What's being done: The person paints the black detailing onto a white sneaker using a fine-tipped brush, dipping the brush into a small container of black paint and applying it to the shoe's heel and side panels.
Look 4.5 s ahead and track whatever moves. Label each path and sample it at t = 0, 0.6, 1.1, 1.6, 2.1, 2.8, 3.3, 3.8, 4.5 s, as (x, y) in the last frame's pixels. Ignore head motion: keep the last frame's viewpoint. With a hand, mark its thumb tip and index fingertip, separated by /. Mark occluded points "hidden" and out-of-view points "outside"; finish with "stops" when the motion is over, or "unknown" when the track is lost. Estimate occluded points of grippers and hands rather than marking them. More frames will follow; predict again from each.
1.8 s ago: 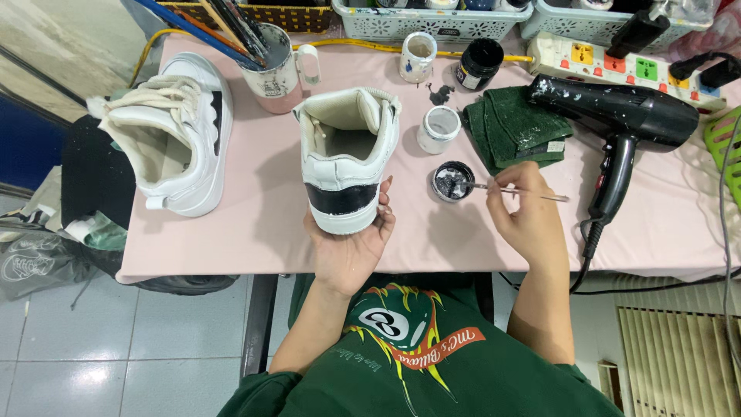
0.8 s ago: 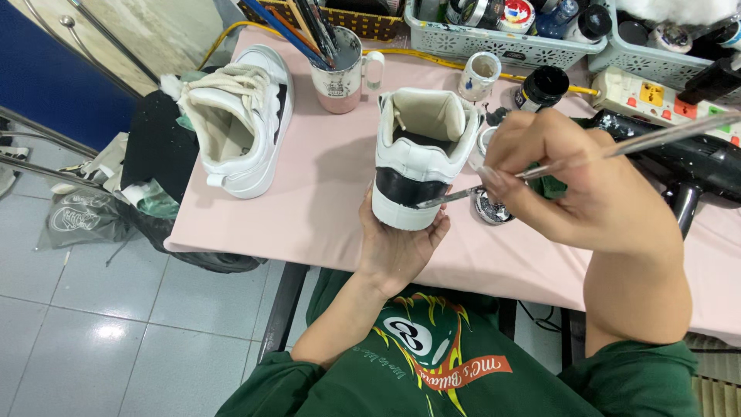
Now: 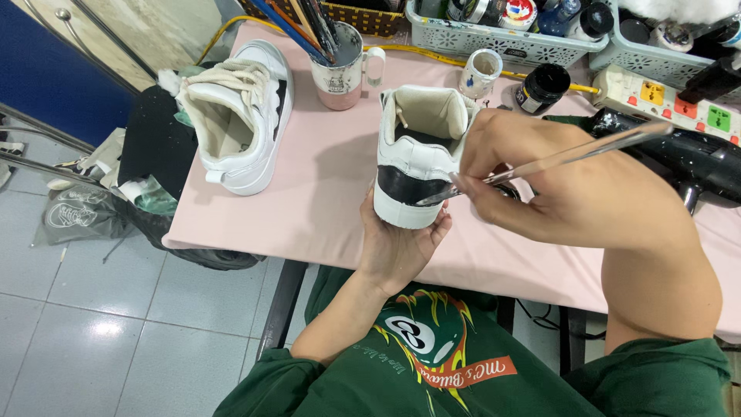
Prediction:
white sneaker with black panels: (421, 156) (419, 157) (414, 155) (415, 157) (410, 157) (403, 156) (397, 154) stops
fine-tipped paintbrush with clear handle: (542, 166) (547, 171) (569, 171) (564, 194) (555, 187) (565, 172) (565, 181) (551, 171) (549, 185)
left hand: (372, 180)/(430, 179) (368, 182)/(427, 176) (362, 179)/(429, 174) (364, 181)/(429, 174) (362, 181)/(428, 175) (356, 183)/(423, 181) (352, 182)/(422, 179) (349, 184)/(410, 177) (349, 185)/(414, 179)
right hand: (466, 194)/(482, 181) (473, 197)/(487, 187) (492, 188)/(513, 177) (486, 207)/(504, 198) (477, 203)/(498, 193) (500, 179)/(521, 167) (496, 187)/(521, 175) (492, 177)/(514, 168) (482, 188)/(503, 179)

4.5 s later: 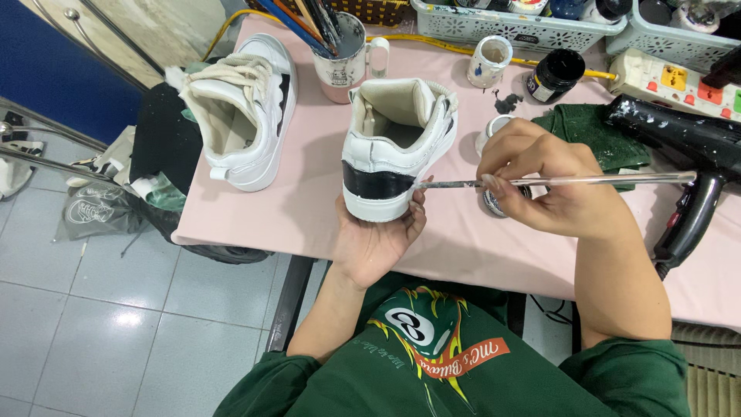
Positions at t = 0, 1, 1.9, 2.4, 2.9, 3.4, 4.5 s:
white sneaker with black panels: (394, 148) (424, 162) (437, 179) (439, 177) (447, 163) (438, 133) (311, 212)
fine-tipped paintbrush with clear handle: (556, 181) (697, 259) (712, 277) (704, 272) (629, 244) (584, 228) (612, 333)
left hand: (349, 181)/(416, 174) (376, 193)/(431, 189) (347, 221)/(397, 224) (487, 211)/(452, 207) (459, 167)/(452, 162) (397, 173)/(404, 147) (388, 223)/(402, 189)
right hand: (485, 185)/(506, 175) (709, 251)/(711, 267) (717, 270)/(719, 283) (706, 260)/(706, 274) (609, 227)/(620, 237) (561, 206)/(569, 214) (615, 324)/(636, 328)

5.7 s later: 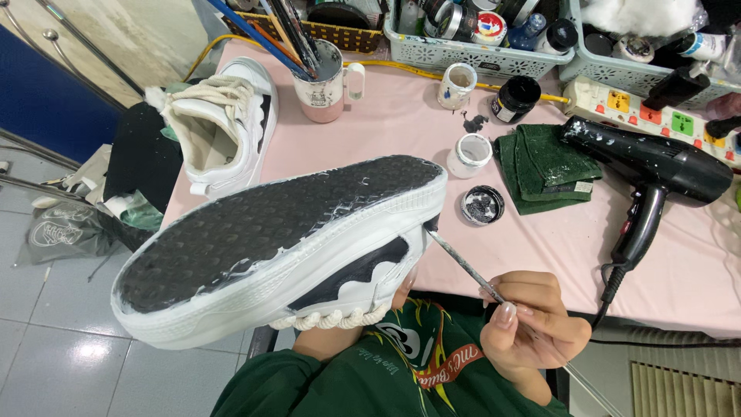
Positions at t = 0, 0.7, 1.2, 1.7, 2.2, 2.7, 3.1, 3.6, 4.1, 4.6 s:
fine-tipped paintbrush with clear handle: (527, 324) (530, 325) (533, 325) (535, 323) (560, 299) (545, 291) (549, 307) (547, 322) stops
right hand: (505, 299)/(531, 300) (510, 295)/(540, 299) (509, 291)/(539, 296) (509, 291)/(539, 297) (554, 278)/(566, 293) (535, 264)/(553, 276) (534, 273)/(553, 284) (528, 282)/(531, 302) (530, 281)/(540, 299) (533, 275)/(529, 307)

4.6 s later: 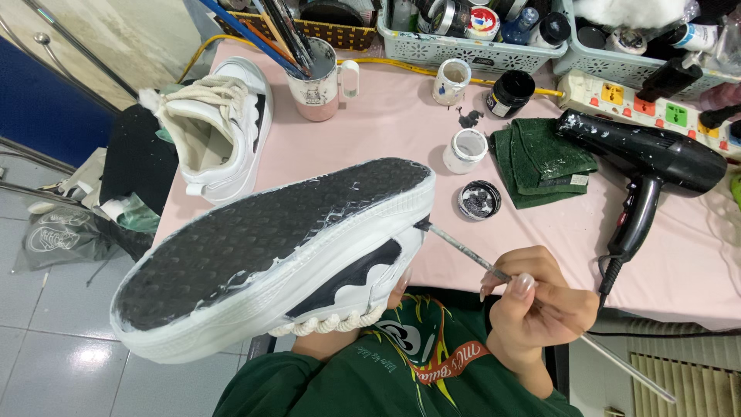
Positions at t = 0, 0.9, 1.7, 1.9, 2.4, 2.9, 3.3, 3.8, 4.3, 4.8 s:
white sneaker with black panels: (278, 257) (276, 247) (336, 178) (342, 178) (348, 173) (355, 118) (404, 110) (384, 131) (375, 162) (375, 158)
fine-tipped paintbrush with clear handle: (544, 312) (543, 305) (554, 302) (522, 304) (509, 297) (615, 279) (630, 281) (620, 253) (614, 241) (578, 168)
left hand: (372, 259)/(379, 227) (370, 255)/(378, 222) (317, 221)/(327, 182) (317, 220)/(328, 179) (318, 208)/(331, 169) (364, 120)/(382, 115) (387, 97)/(403, 100) (384, 142)/(389, 128) (406, 188)/(390, 176) (407, 187)/(388, 179)
right hand: (526, 268)/(524, 301) (528, 269)/(547, 277) (542, 286)/(572, 288) (500, 289)/(529, 290) (489, 283)/(507, 284) (621, 278)/(625, 284) (631, 273)/(638, 281) (616, 244)/(620, 249) (618, 240)/(622, 237) (602, 171)/(594, 173)

